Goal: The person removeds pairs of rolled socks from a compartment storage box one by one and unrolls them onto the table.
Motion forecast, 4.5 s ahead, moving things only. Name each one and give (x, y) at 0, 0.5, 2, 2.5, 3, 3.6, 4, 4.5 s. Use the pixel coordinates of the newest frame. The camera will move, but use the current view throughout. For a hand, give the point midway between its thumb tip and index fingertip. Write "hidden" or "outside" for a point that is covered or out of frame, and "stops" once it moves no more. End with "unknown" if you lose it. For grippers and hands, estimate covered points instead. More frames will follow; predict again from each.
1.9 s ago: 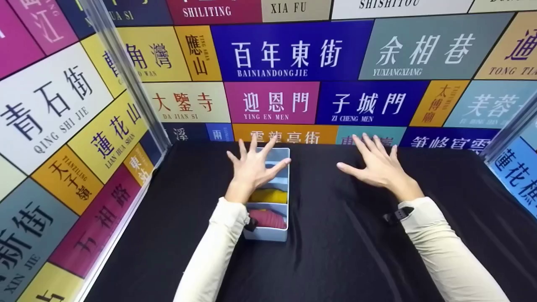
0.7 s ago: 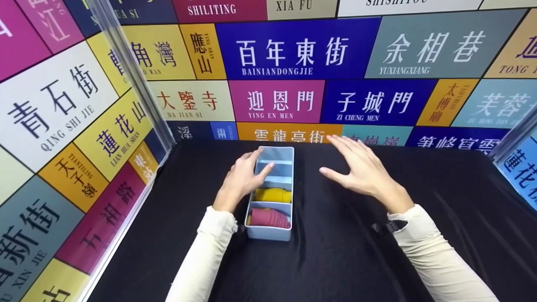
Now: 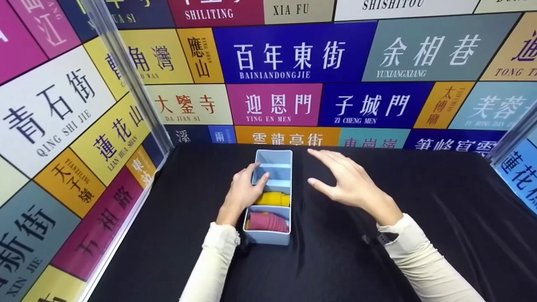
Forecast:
pink sock with purple cuff and yellow toe: (268, 222) (268, 222) (262, 222) (264, 222) (264, 220) (273, 208) (288, 204) (312, 208)
right hand: (315, 163) (302, 174) (275, 220) (280, 223) (277, 219) (284, 206) (299, 202) (323, 205)

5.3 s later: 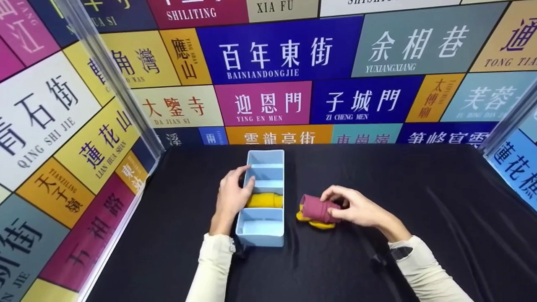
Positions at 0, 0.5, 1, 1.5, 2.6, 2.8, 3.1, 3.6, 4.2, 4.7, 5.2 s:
pink sock with purple cuff and yellow toe: (317, 209) (319, 206) (327, 206) (324, 204) (319, 198) (319, 197) (318, 195) (312, 187) (301, 190) stops
left hand: (258, 168) (289, 180) (328, 218) (337, 226) (337, 230) (339, 229) (337, 229) (336, 227) (338, 228) (345, 235) (340, 231)
right hand: (331, 201) (327, 203) (331, 201) (333, 200) (334, 189) (330, 193) (329, 193) (329, 188) (329, 177) (329, 177) (331, 173)

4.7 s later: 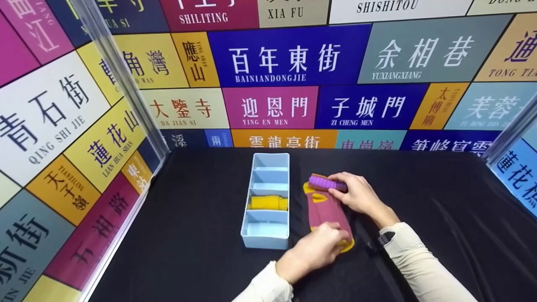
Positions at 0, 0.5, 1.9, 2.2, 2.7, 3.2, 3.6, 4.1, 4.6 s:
pink sock with purple cuff and yellow toe: (327, 209) (329, 207) (329, 202) (329, 201) (329, 200) (330, 198) (330, 198) (330, 197) (341, 195)
left hand: (349, 239) (344, 235) (343, 233) (343, 233) (343, 233) (344, 231) (343, 227) (336, 204) (324, 209)
right hand: (334, 181) (335, 177) (337, 171) (337, 170) (345, 169) (343, 163) (348, 169) (345, 177) (360, 173)

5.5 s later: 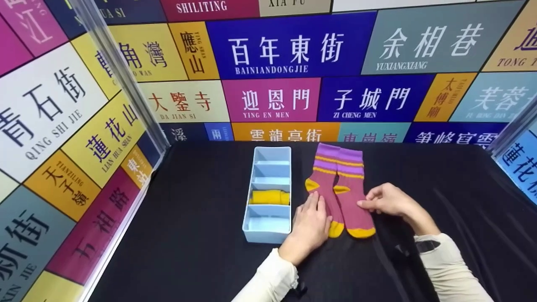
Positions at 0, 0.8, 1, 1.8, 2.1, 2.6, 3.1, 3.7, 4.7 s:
left hand: (330, 202) (337, 204) (340, 199) (293, 169) (275, 169) (263, 171) stops
right hand: (367, 202) (364, 193) (363, 187) (335, 182) (321, 184) (299, 188) (286, 188) (274, 193) (284, 196)

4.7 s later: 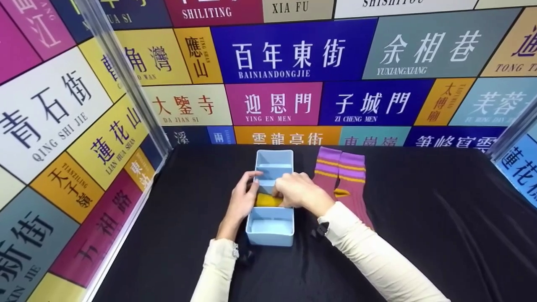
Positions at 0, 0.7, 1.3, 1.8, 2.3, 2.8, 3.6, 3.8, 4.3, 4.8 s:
pair of mustard yellow socks: (268, 200) (267, 197) (276, 189) (311, 191) (346, 199) (379, 205) (394, 209) stops
left hand: (265, 173) (264, 173) (265, 174) (265, 173) (265, 173) (266, 173) (369, 206) (383, 218) (390, 221) (390, 227)
right hand: (286, 199) (281, 198) (287, 186) (316, 189) (352, 193) (382, 197) (397, 199) (398, 200) (395, 203) (397, 193)

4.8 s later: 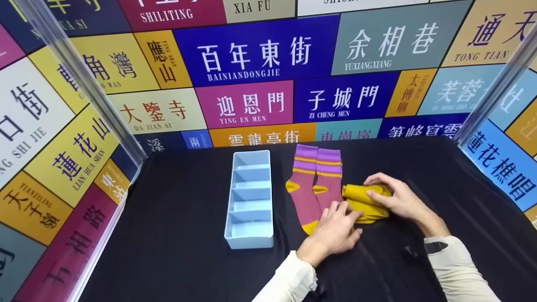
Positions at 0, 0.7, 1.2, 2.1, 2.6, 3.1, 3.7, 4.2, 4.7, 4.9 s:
pair of mustard yellow socks: (365, 202) (365, 201) (364, 198) (364, 196) (364, 194) (364, 193) (364, 192) stops
right hand: (372, 185) (369, 183) (366, 178) (367, 169) (369, 166) (368, 163) (367, 161) (365, 159) (368, 153) (367, 154)

